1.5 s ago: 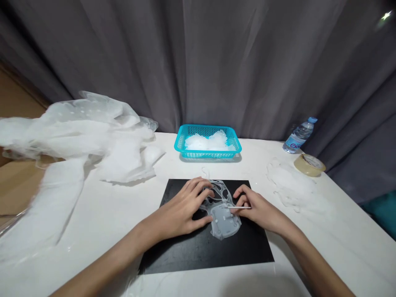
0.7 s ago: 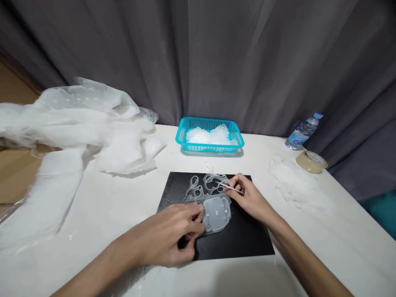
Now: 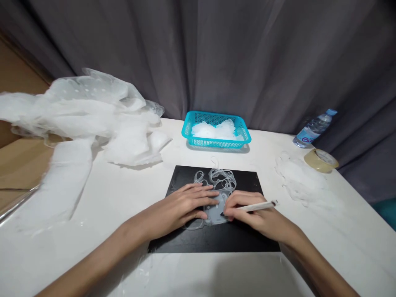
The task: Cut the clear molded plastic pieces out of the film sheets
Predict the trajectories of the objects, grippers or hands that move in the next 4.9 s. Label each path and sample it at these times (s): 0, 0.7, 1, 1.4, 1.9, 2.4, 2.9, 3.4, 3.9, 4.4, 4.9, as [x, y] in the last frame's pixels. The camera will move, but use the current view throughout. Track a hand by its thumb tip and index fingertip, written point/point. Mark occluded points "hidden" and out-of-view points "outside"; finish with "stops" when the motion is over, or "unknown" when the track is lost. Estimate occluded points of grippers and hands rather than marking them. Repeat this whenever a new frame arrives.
white craft knife: [251, 208] [255, 222] [254, 224] [253, 226] [254, 231] [255, 250] [260, 260] [235, 239] [230, 244] [279, 178] [277, 189]
clear molded plastic piece: [217, 209] [216, 209] [216, 209] [217, 208] [218, 208] [218, 208] [218, 208] [214, 193] [211, 195] [240, 172] [231, 184]
stringy plastic film scrap: [217, 180] [217, 180] [217, 180] [217, 180] [217, 180] [217, 180] [217, 180] [207, 181] [208, 181] [219, 192] [217, 203]
left hand: [209, 218]/[225, 201] [216, 226]/[221, 205] [216, 226]/[221, 202] [216, 222]/[222, 203] [215, 222]/[223, 202] [215, 222]/[223, 202] [215, 223]/[222, 198] [210, 213]/[199, 231] [210, 206]/[207, 216] [201, 213]/[197, 220] [226, 198]/[230, 185]
right hand: [229, 210]/[228, 220] [228, 226]/[228, 229] [226, 227]/[227, 229] [227, 228]/[226, 231] [229, 230]/[226, 235] [232, 229]/[226, 236] [227, 225]/[220, 219] [218, 210]/[211, 205] [213, 216]/[205, 214] [256, 164]/[252, 167] [250, 178]/[242, 182]

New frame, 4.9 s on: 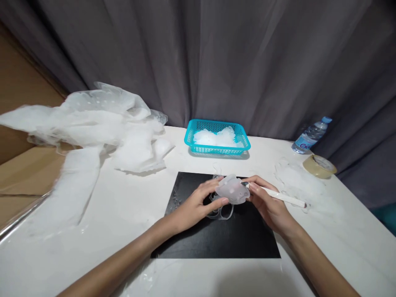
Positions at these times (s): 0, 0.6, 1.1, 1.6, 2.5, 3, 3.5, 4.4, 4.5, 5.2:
white craft knife: [276, 195] [277, 214] [249, 212] hidden hidden hidden hidden hidden hidden hidden
clear molded plastic piece: [232, 190] [229, 202] [229, 204] [234, 219] [242, 215] [243, 219] [245, 223] stops
stringy plastic film scrap: [220, 209] [223, 198] [221, 195] [221, 197] [226, 198] stops
left hand: [228, 203]/[232, 192] [223, 201]/[224, 221] [221, 208]/[218, 220] [222, 210]/[220, 218] [228, 209]/[228, 205] [227, 214]/[229, 217] [225, 217]/[229, 221] [227, 218]/[227, 223] [226, 218]/[228, 222] [226, 221]/[231, 223]
right hand: [250, 185]/[243, 189] [256, 186]/[250, 167] [257, 212]/[240, 187] [226, 202]/[224, 211] [233, 196]/[233, 206] [234, 200]/[234, 208] [232, 211]/[236, 218] [237, 224]/[237, 224] stops

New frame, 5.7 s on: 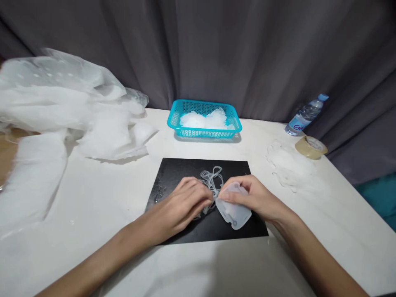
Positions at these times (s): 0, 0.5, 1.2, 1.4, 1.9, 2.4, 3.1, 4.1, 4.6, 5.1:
white craft knife: hidden hidden [238, 197] [238, 197] [238, 197] [238, 197] [238, 197] [225, 201] [220, 197] [224, 184]
clear molded plastic piece: [234, 206] [225, 200] [221, 197] [214, 200] [213, 195] [206, 194] [189, 174] hidden hidden hidden
stringy plastic film scrap: [210, 185] [202, 202] [202, 202] [202, 202] [202, 202] [202, 202] [209, 186] hidden hidden hidden
film sheet of molded pieces: [33, 180] [33, 180] [33, 180] [33, 180] [33, 180] [33, 180] [33, 180] [33, 180] [9, 204] [163, 213]
left hand: [205, 201]/[212, 207] [206, 206]/[212, 206] [203, 204]/[209, 202] [204, 202]/[210, 201] [195, 195]/[205, 199] [194, 194]/[204, 193] [169, 175]/[181, 180] unknown
right hand: [220, 197]/[221, 200] [220, 205]/[217, 202] [222, 199]/[221, 198] [224, 200]/[214, 200] [227, 192]/[218, 190] [221, 199]/[213, 198] [213, 172]/[209, 175] [227, 198]/[232, 203] [226, 195]/[230, 203] [224, 188]/[218, 188]

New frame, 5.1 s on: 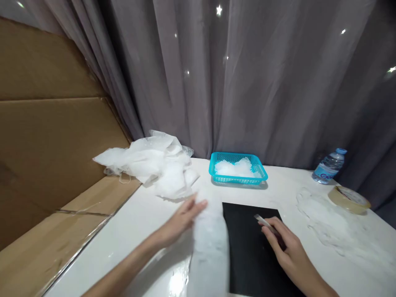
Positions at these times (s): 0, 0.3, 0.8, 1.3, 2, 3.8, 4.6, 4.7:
white craft knife: [266, 224] [251, 224] [269, 213] [269, 207] [271, 190] hidden [288, 220] [289, 222]
film sheet of molded pieces: [209, 247] [231, 259] [249, 253] [254, 252] [250, 248] [250, 249] [248, 243] [249, 245]
clear molded plastic piece: hidden hidden [255, 214] [263, 216] [261, 213] [258, 213] [260, 210] [260, 210]
left hand: [203, 198]/[206, 196] [240, 208]/[245, 216] [231, 201]/[233, 213] [240, 212]/[231, 218] [241, 202]/[234, 197] [235, 272]/[223, 262] [255, 250]/[251, 227] [256, 234]/[253, 217]
right hand: [265, 229]/[259, 228] [242, 230]/[242, 220] [257, 215]/[257, 218] [271, 214]/[261, 209] [261, 189]/[263, 192] unknown

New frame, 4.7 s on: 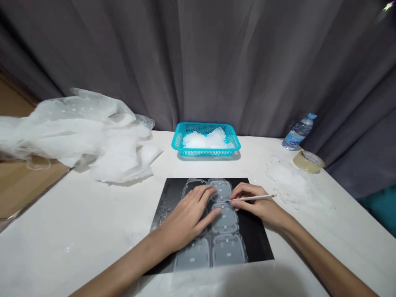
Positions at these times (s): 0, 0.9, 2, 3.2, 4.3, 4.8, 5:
white craft knife: [253, 198] [253, 208] [256, 214] [271, 179] [275, 207] [274, 209] [271, 210]
clear molded plastic piece: [221, 190] [221, 190] [221, 190] [230, 186] [227, 189] [226, 196] [227, 196]
left hand: [219, 214]/[218, 195] [222, 207]/[225, 191] [222, 210]/[226, 194] [225, 193]/[221, 172] [226, 196]/[234, 183] [225, 194]/[231, 200] [223, 196]/[226, 202]
right hand: [231, 202]/[231, 203] [230, 208]/[234, 212] [233, 209]/[232, 213] [245, 177]/[239, 180] [242, 185]/[242, 197] [241, 187]/[237, 199] [240, 189]/[236, 196]

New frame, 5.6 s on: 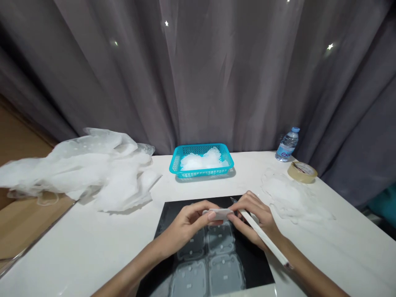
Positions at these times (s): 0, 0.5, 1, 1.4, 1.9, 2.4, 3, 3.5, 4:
white craft knife: [265, 238] [252, 245] [249, 230] [245, 232] [246, 223] [247, 226] [245, 230] [248, 236] [256, 254]
clear molded plastic piece: [218, 214] [218, 215] [189, 168] hidden hidden hidden hidden hidden hidden
left hand: [216, 212]/[223, 217] [215, 215]/[220, 215] [190, 174]/[193, 173] [195, 223]/[198, 215] [201, 239]/[201, 200] [196, 191]/[198, 189] [224, 242]/[222, 211] [225, 240]/[223, 210] [224, 241]/[213, 197]
right hand: [232, 214]/[228, 212] [229, 218]/[227, 211] [231, 206]/[223, 201] [226, 213]/[222, 206] [225, 215]/[225, 216] [226, 222]/[227, 224] [225, 234]/[224, 235] [229, 235]/[226, 239] [226, 231]/[218, 226]

